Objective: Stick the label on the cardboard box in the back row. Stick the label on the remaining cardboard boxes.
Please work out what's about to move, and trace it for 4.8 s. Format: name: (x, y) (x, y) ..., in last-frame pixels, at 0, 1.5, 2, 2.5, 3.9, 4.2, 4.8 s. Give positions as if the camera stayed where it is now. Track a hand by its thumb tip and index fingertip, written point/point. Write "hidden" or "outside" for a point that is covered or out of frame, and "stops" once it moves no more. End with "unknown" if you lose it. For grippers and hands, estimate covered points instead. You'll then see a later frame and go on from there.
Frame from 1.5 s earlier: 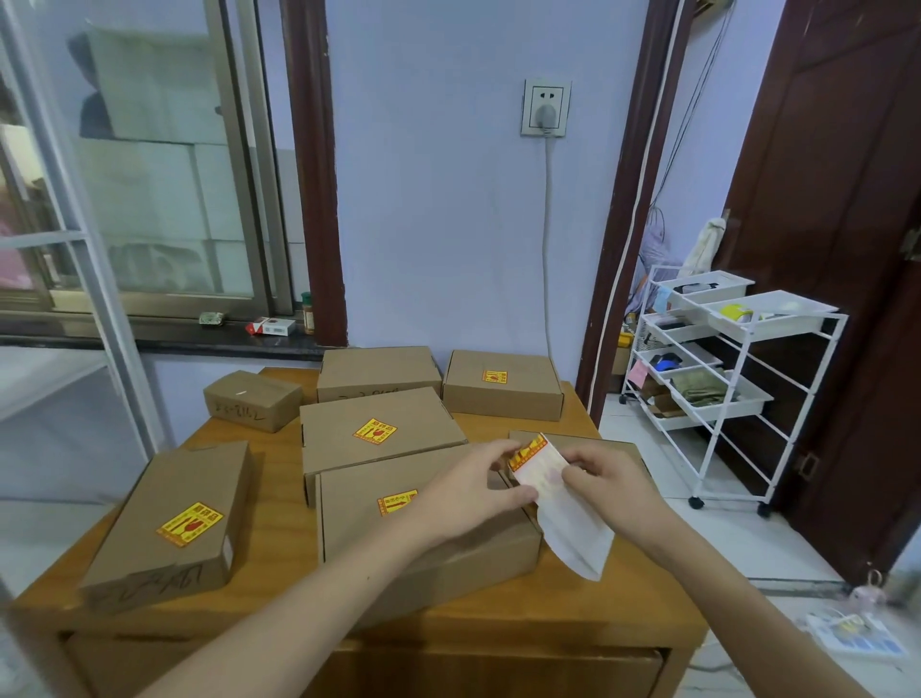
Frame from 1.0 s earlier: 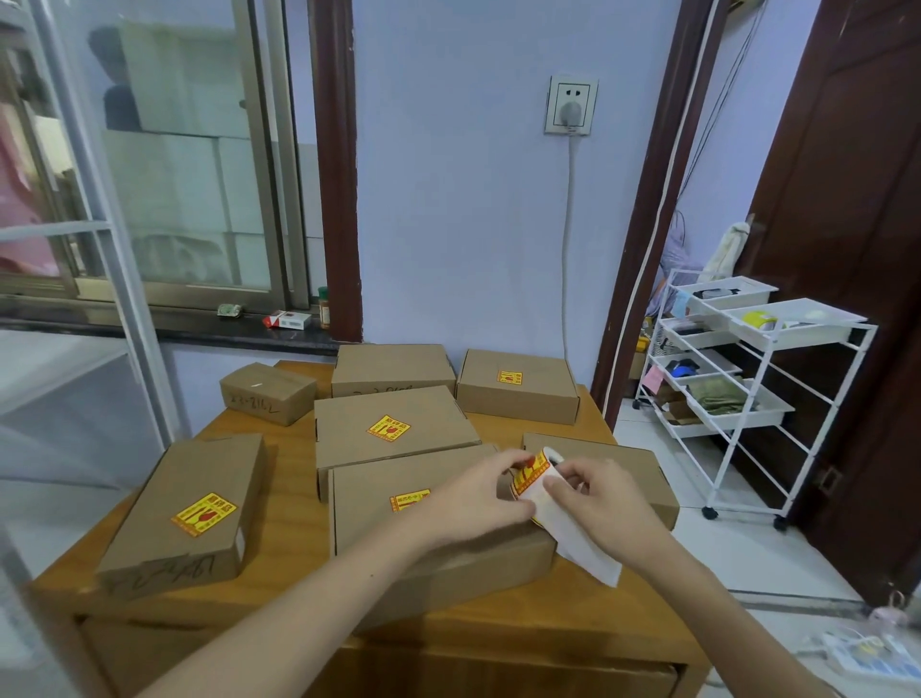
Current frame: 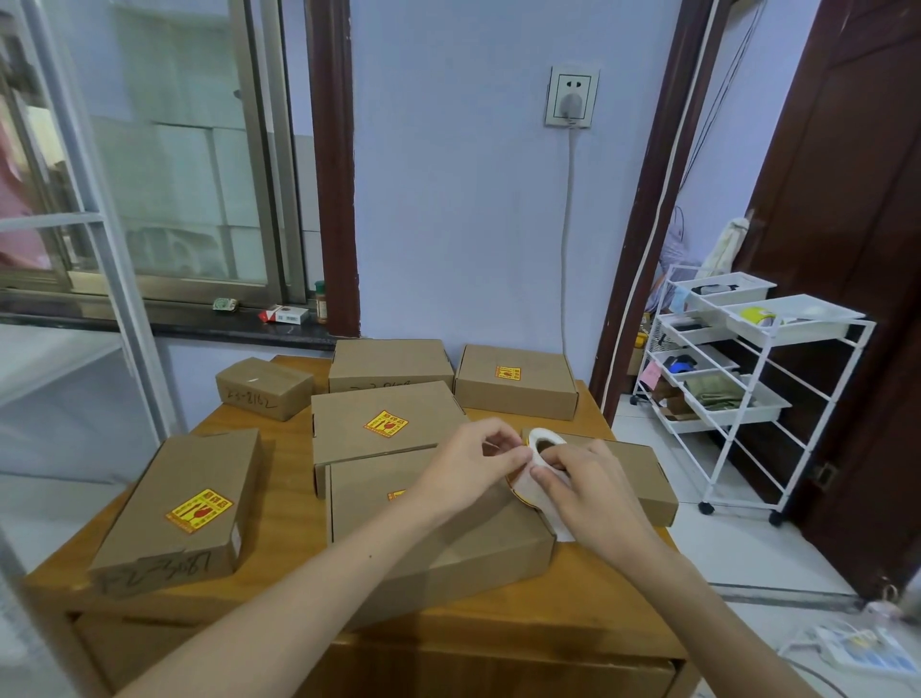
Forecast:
roll of labels with white backing: (545, 458) (577, 515) (577, 515) (577, 515) (577, 515) (577, 515) (568, 504)
yellow and red fragile label: (520, 472) (469, 432) (427, 381) (381, 352) (378, 364) stops
left hand: (529, 448)/(524, 454) (452, 425)/(459, 426) (410, 388)/(416, 373) (380, 356)/(376, 351) (388, 365)/(385, 373) (431, 394)/(440, 392) (520, 464)/(538, 460)
right hand: (536, 459)/(532, 460) (542, 437)/(540, 449) (483, 422)/(478, 432) (474, 405)/(464, 408) (498, 408)/(488, 403) (556, 442)/(549, 449) (539, 491)/(570, 509)

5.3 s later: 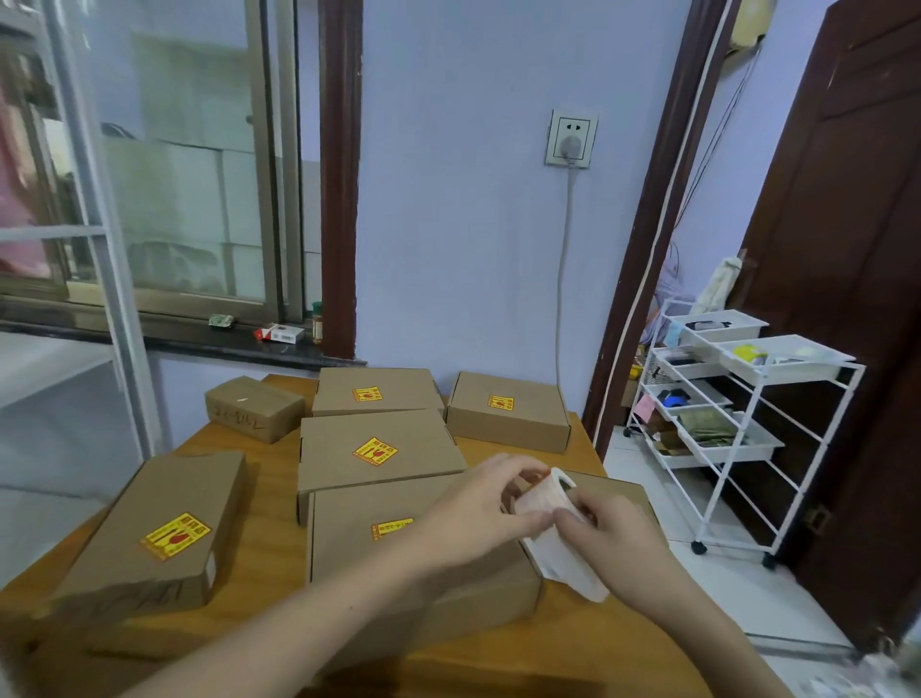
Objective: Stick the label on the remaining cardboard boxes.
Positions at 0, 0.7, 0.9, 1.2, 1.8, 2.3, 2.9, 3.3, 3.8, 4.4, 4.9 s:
roll of labels with white backing: (550, 495) (529, 479) (530, 489) (529, 489) (530, 497) (537, 489) (537, 484) (531, 480) (543, 502) (550, 554) (560, 551)
yellow and red fragile label: hidden (512, 474) (510, 482) (508, 483) hidden hidden hidden (490, 477) (419, 448) (421, 451) (369, 434)
left hand: (555, 512)/(553, 468) (527, 480)/(524, 463) (519, 485)/(523, 469) (519, 485)/(521, 466) (513, 486)/(521, 482) (511, 474)/(523, 472) (510, 469)/(523, 463) (497, 467)/(501, 475) (404, 451)/(409, 455) (400, 446)/(407, 439) (348, 431)/(359, 424)
right hand: (555, 512)/(579, 541) (527, 492)/(520, 511) (519, 502)/(518, 516) (514, 505)/(510, 509) (511, 512)/(513, 515) (512, 502)/(513, 501) (514, 498)/(513, 493) (523, 490)/(517, 490) (551, 499)/(550, 508) (541, 514)/(549, 536) (422, 444)/(420, 442)

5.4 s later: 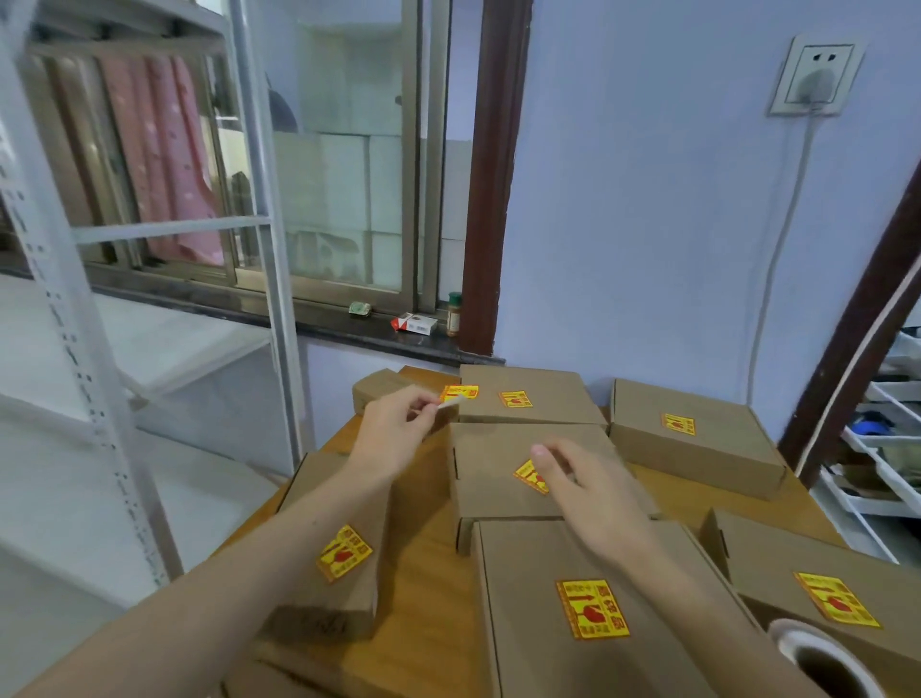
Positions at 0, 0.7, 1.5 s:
yellow and red fragile label: (459, 393) (415, 388) (419, 397)
left hand: (433, 404)/(441, 400) (403, 400)/(408, 410) (443, 405)/(428, 387)
right hand: (538, 444)/(528, 446) (522, 434)/(508, 431) (545, 440)/(528, 435)

